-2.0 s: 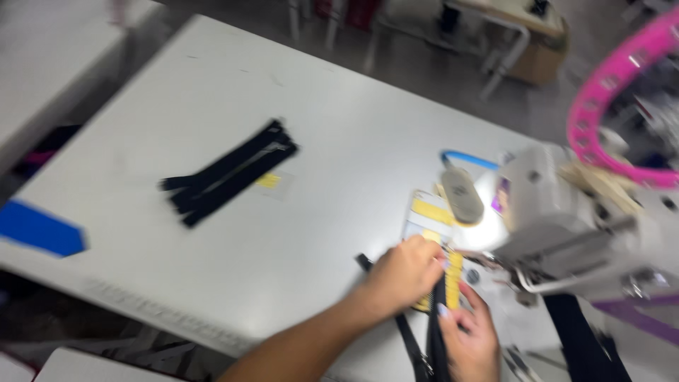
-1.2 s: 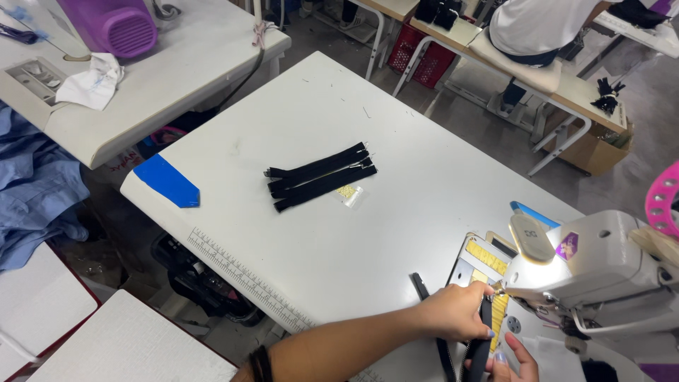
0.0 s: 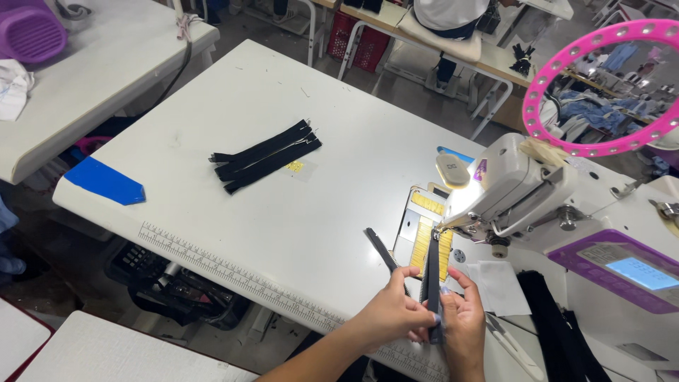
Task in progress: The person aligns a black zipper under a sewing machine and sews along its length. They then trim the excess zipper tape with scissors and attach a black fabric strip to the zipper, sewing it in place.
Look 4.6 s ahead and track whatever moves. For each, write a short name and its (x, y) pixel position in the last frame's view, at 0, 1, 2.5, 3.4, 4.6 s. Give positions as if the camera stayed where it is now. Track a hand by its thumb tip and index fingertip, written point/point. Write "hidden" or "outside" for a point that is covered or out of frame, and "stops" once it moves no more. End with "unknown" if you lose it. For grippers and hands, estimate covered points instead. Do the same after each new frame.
left hand: (434, 319)/(421, 277) (434, 320)/(418, 276) (413, 306)/(413, 293) (431, 346)/(424, 323) (410, 321)/(417, 317)
right hand: (443, 290)/(447, 269) (454, 304)/(441, 283) (438, 326)/(445, 323) (441, 327)/(449, 325) (420, 329)/(423, 328)

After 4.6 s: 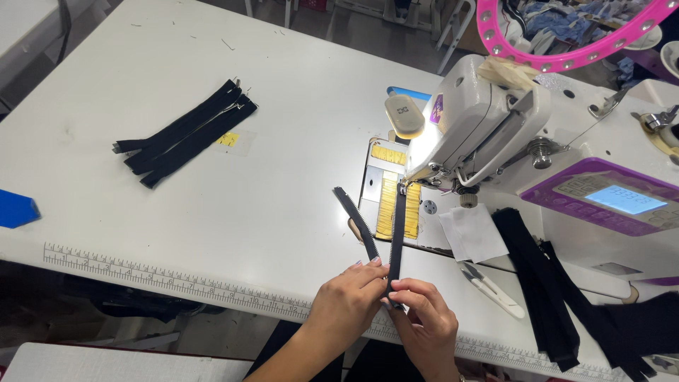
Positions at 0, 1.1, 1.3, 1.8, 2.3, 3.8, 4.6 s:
left hand: (380, 290)/(386, 285) (380, 293)/(391, 280) (378, 290)/(390, 280) (389, 280)/(391, 270) (382, 216)/(392, 217) (393, 214)/(400, 209) (393, 218)/(404, 207)
right hand: (390, 299)/(392, 299) (400, 300)/(399, 300) (397, 302)/(398, 303) (395, 302)/(393, 304) (406, 306)/(417, 306) (390, 305)/(394, 304) (395, 297)/(403, 297)

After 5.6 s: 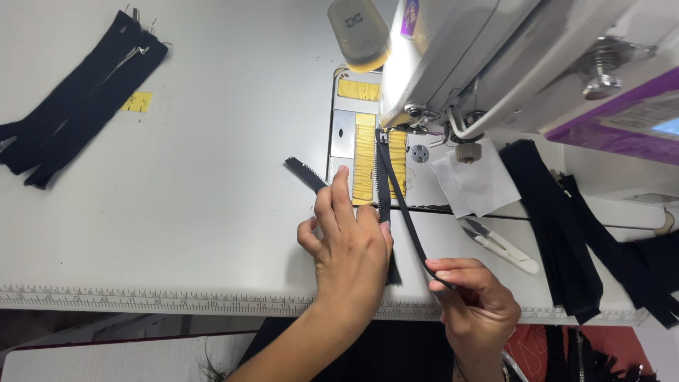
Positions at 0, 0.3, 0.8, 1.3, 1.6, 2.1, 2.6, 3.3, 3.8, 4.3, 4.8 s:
black zipper with metal teeth: (384, 204) (380, 201) (373, 210) (378, 203) (382, 198) (379, 201) (372, 197) (372, 200) (376, 189) (376, 164) (374, 201)
narrow black fabric strip: (405, 212) (403, 217) (379, 213) (383, 203) (385, 202) (383, 205) (377, 200) (376, 203) (379, 212) (379, 162) (377, 204)
left hand: (378, 227)/(368, 227) (366, 221)/(361, 222) (353, 214)/(352, 196) (368, 144)/(369, 164) (368, 139)/(368, 165) (348, 169)/(383, 169) (356, 166)/(374, 155) (357, 181)/(366, 179) (369, 200)/(372, 189) (373, 202)/(380, 170) (372, 185)/(381, 155)
right hand: (432, 281)/(442, 280) (424, 285)/(433, 283) (375, 286)/(382, 286) (374, 275)/(380, 274) (380, 274)/(386, 272) (375, 278)/(382, 278) (375, 277)/(376, 275) (372, 279)/(374, 277) (374, 280)/(375, 283) (377, 274)/(373, 274) (371, 255)/(372, 252)

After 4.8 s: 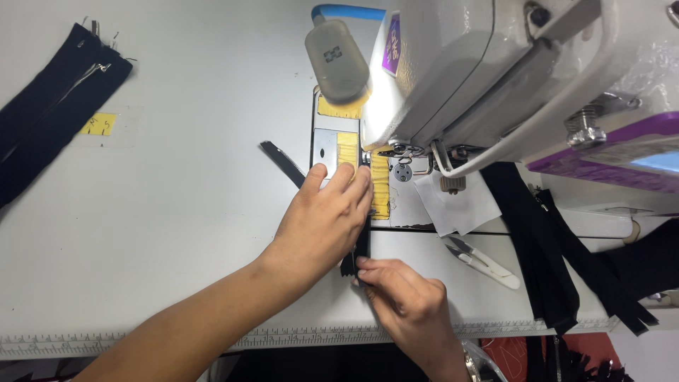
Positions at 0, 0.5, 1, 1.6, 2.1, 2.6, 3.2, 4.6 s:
black zipper with metal teeth: (362, 225) (355, 199) (357, 200) (361, 196) (362, 199) (373, 197) (379, 185) (366, 181)
narrow black fabric strip: (365, 228) (359, 202) (362, 201) (364, 199) (365, 201) (376, 199) (382, 189) (369, 183)
left hand: (360, 207)/(368, 177) (320, 238)/(320, 209) (312, 198)/(327, 194) (349, 224)/(346, 217) (352, 215)/(365, 195) (364, 182)/(358, 209) (376, 193)/(373, 211) (363, 213)/(369, 201)
right hand: (361, 281)/(361, 279) (354, 282)/(358, 276) (358, 280)/(360, 275) (372, 278)/(374, 272) (362, 274)/(364, 274) (365, 268)/(368, 269) (367, 268)/(368, 264) (362, 278)/(362, 272)

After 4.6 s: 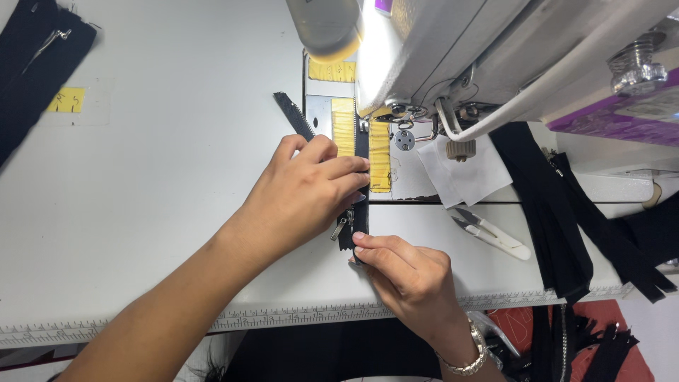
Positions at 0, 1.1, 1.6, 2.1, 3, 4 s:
black zipper with metal teeth: (360, 155) (362, 143) stops
narrow black fabric strip: (363, 157) (365, 145) stops
left hand: (358, 191)/(364, 177) (358, 173)/(353, 170) (353, 172)/(359, 165) (349, 175)/(353, 163) (337, 183)/(362, 169) (338, 186)/(351, 185)
right hand: (359, 260)/(358, 253) (365, 232)/(357, 232) (365, 222)/(358, 224) (364, 223)/(357, 220) (367, 218)/(368, 212) (368, 220)/(366, 215)

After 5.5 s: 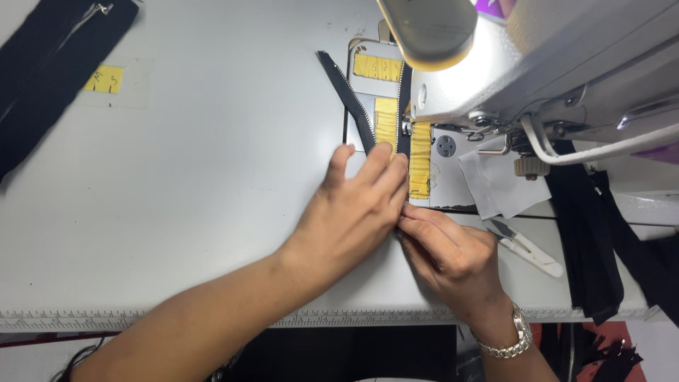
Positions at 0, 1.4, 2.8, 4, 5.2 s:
black zipper with metal teeth: (401, 143) (405, 124) (395, 121) (400, 111) (401, 104)
narrow black fabric strip: (405, 145) (408, 126) (400, 121) (404, 112) (406, 105)
left hand: (392, 194)/(398, 181) (382, 181)/(392, 174) (365, 189)/(385, 192) (385, 164)/(392, 171) (376, 166)/(400, 154)
right hand: (402, 227)/(399, 222) (411, 210)/(406, 205) (434, 161)/(433, 153) (408, 196)/(402, 193) (410, 184)/(402, 175)

